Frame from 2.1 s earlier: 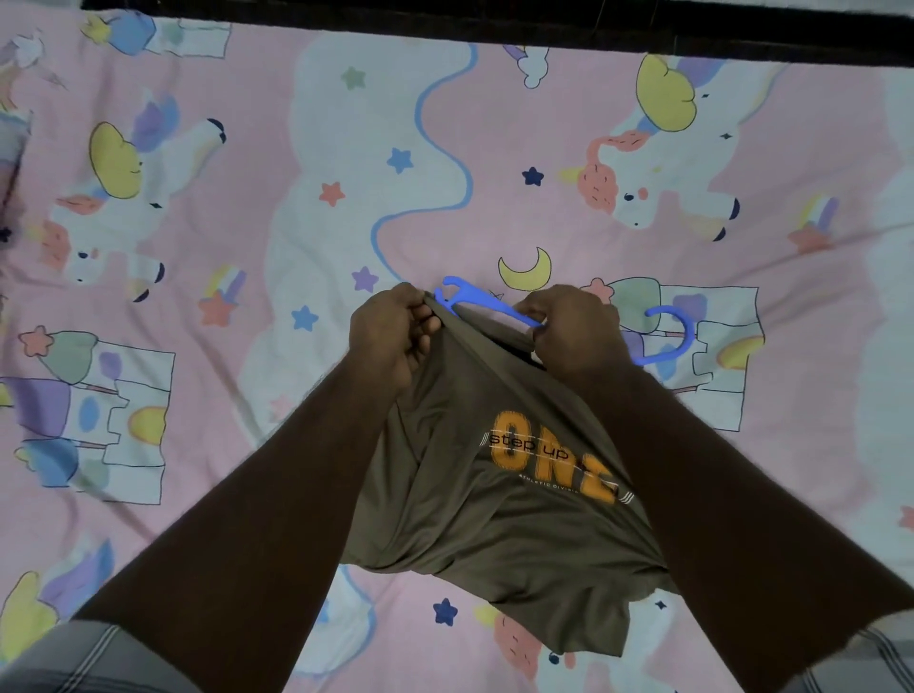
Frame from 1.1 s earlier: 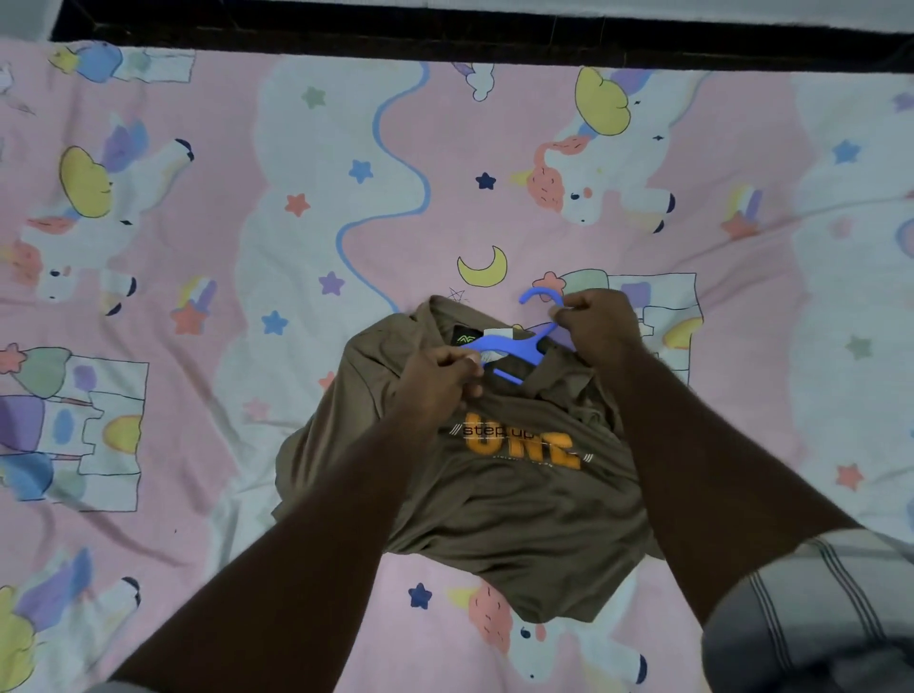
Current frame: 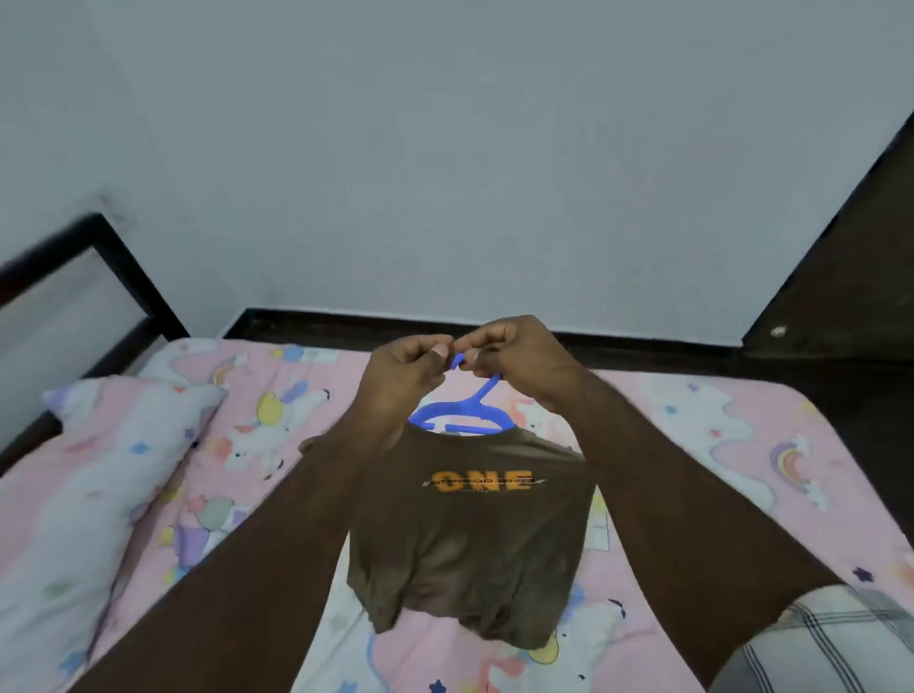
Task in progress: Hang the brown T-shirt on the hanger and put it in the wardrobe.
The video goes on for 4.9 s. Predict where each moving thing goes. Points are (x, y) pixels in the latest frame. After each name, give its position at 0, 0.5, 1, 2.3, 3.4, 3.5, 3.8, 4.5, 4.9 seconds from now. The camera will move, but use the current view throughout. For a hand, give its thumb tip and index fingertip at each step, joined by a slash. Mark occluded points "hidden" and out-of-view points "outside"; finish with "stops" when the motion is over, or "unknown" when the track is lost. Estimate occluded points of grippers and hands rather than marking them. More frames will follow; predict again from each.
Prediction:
brown T-shirt with orange print: (471, 522) (435, 599) (551, 616) (554, 537) (532, 618) (513, 597) (503, 569) stops
blue plastic hanger: (466, 410) (458, 344) (582, 275) (482, 200) (525, 241) (516, 239) (506, 225) (512, 219) (494, 242)
left hand: (442, 350)/(454, 344) (454, 217)/(477, 190) (564, 106)/(593, 117) outside/(437, 5) (487, 43)/(515, 60) (469, 42)/(494, 52) (451, 28)/(476, 38) (465, 18)/(489, 28) (450, 61)/(476, 72)
right hand: (474, 362)/(459, 353) (450, 229)/(460, 212) (813, 71)/(822, 29) (862, 355)/(880, 316) (676, 310)/(664, 242) (776, 277)/(785, 216) (780, 422)/(776, 359) (668, 316)/(659, 300) (680, 298)/(674, 299)

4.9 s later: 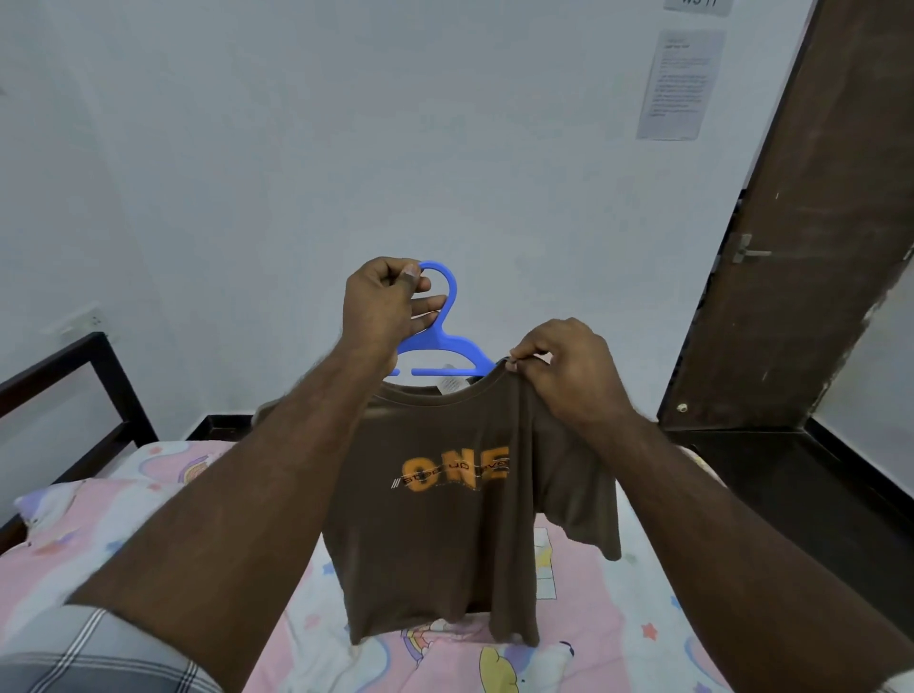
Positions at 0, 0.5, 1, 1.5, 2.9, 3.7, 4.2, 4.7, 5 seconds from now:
brown T-shirt with orange print: (443, 507) (446, 529) (447, 552) (443, 566) (484, 515) (487, 501) (470, 501) (452, 521) (437, 517)
blue plastic hanger: (433, 340) (453, 344) (449, 387) (457, 383) (506, 327) (509, 322) (515, 323) (467, 335) (436, 326)
left hand: (409, 269)/(420, 272) (430, 273)/(440, 275) (434, 318)/(441, 319) (439, 316)/(444, 312) (415, 361)/(428, 364) (322, 381)/(339, 372) (303, 356)/(320, 347) (451, 327)/(458, 320) (414, 316)/(427, 320)
right hand: (518, 361)/(514, 361) (513, 371)/(506, 354) (483, 365)/(459, 363) (469, 321)/(460, 310) (526, 262)/(514, 249) (528, 261)/(517, 246) (538, 263)/(524, 249) (470, 274)/(455, 257) (560, 340)/(564, 322)

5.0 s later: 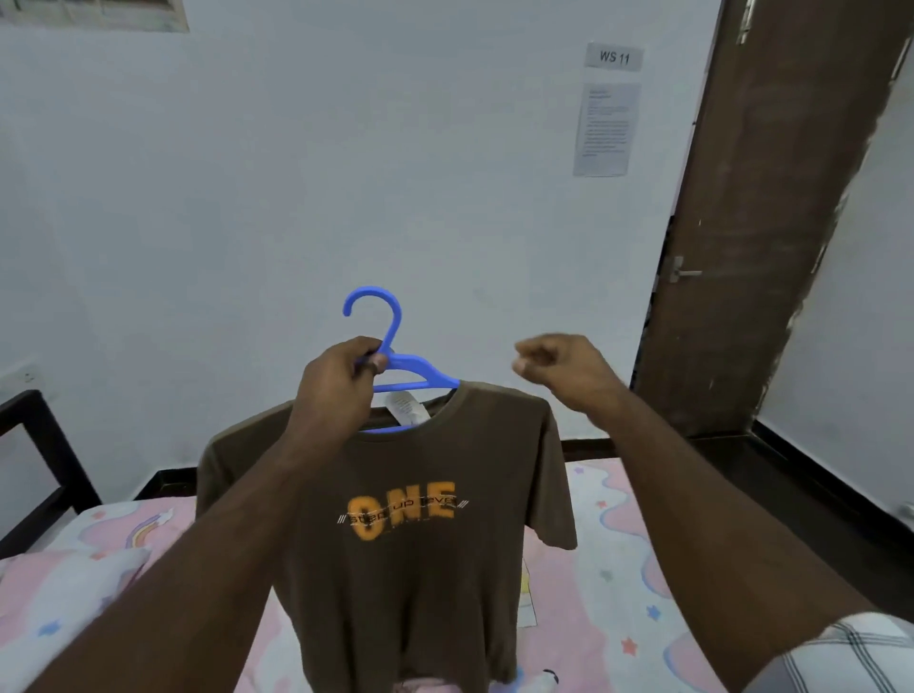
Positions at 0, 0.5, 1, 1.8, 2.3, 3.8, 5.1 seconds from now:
brown T-shirt with orange print: (407, 550) (395, 536) (338, 558) (278, 613) (268, 680) hidden hidden
blue plastic hanger: (396, 361) (351, 346) (316, 353) (171, 345) outside hidden hidden
left hand: (373, 353)/(386, 356) (325, 340)/(342, 339) (291, 344)/(307, 337) (130, 330)/(159, 323) outside unknown
right hand: (513, 367)/(516, 350) (533, 404)/(514, 387) (426, 378)/(411, 373) (353, 393)/(346, 305) (320, 381)/(301, 291) unknown

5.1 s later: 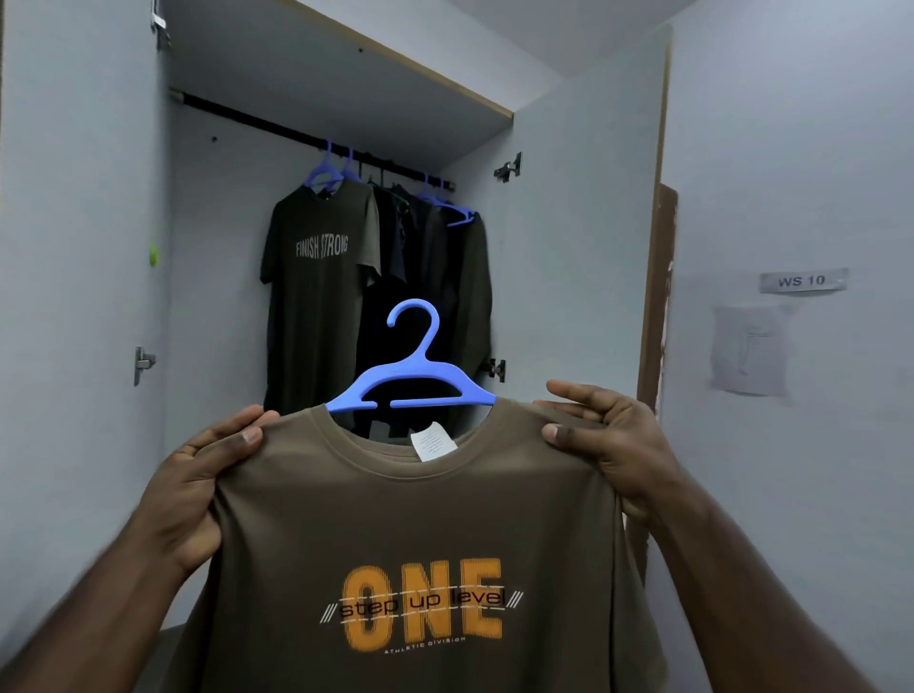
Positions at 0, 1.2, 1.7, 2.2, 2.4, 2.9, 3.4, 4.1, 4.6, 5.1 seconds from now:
brown T-shirt with orange print: (421, 600) (397, 436) (357, 391) (316, 342) (300, 324) (290, 286) (304, 275) (307, 278) (296, 305) (296, 305)
blue plastic hanger: (416, 367) (391, 298) (356, 265) (316, 221) (306, 204) (305, 168) (307, 164) stops
left hand: (252, 438)/(265, 414) (304, 335)/(307, 323) (283, 301)/(254, 286) (314, 277)/(300, 262) (305, 263)/(295, 250) (302, 237)/(292, 223) (305, 228)/(297, 214) (312, 242)/(300, 227) (334, 270)/(316, 246) (334, 306)/(316, 276)
right hand: (548, 435)/(548, 386) (462, 334)/(463, 316) (410, 299)/(415, 284) (357, 252)/(363, 241) (344, 240)/(350, 227) (332, 203)/(338, 193) (337, 189)/(335, 179) (336, 226)/(348, 199) (354, 270)/(368, 240) (361, 306)/(370, 271)

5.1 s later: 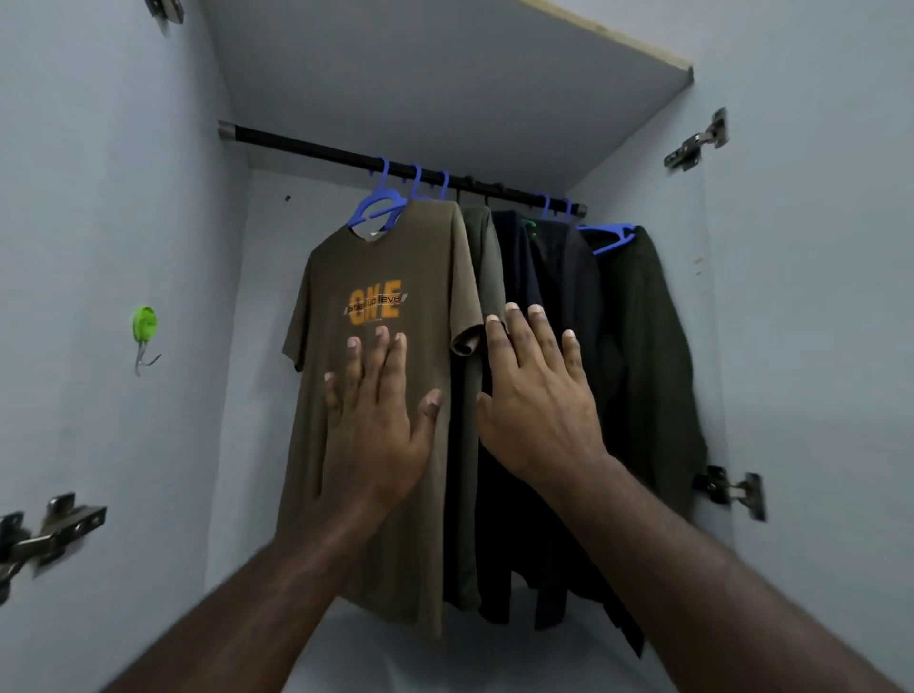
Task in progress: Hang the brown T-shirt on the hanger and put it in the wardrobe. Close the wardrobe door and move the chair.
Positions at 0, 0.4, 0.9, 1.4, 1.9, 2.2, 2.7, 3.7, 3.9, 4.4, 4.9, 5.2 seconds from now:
left wooden wardrobe door: (43, 300) (43, 300) (43, 300) (43, 300) (43, 300) (43, 300) outside outside outside outside outside outside
left hand: (431, 391)/(394, 334) (495, 423)/(438, 340) outside/(766, 345) unknown
right hand: (483, 387)/(498, 313) (537, 412)/(558, 303) outside unknown

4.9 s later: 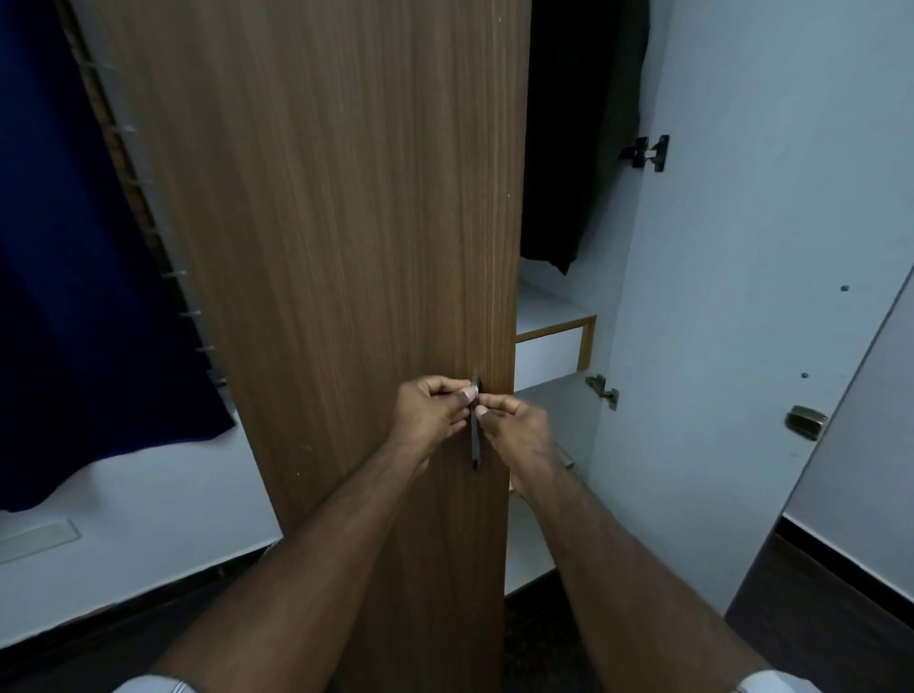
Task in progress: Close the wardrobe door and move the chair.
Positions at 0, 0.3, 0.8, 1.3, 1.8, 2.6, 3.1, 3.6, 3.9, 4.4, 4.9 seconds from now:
left wooden wardrobe door: (364, 314) (359, 295) (336, 273) (327, 264) (333, 265) (346, 321) stops
right wooden wardrobe door: (750, 300) (750, 300) (750, 300) (750, 300) (750, 300) (750, 300) (750, 300) (750, 300) (730, 287) (711, 272) (660, 245)
left hand: (474, 391)/(474, 388) (476, 362)/(471, 366) (466, 336)/(462, 338) (457, 326)/(453, 328) (458, 330)/(456, 335) (605, 448)/(565, 402) (853, 462)/(789, 416) outside/(871, 375) (898, 393)/(847, 353) (845, 362)/(813, 336) (739, 355)/(734, 345)
right hand: (475, 410)/(472, 396) (481, 381)/(477, 375) (471, 352)/(464, 346) (463, 340)/(456, 336) (472, 345)/(461, 341) (618, 450)/(619, 394) (899, 458)/(891, 414) outside (907, 328)/(891, 311) (866, 348)/(840, 326) (757, 345)/(739, 331)

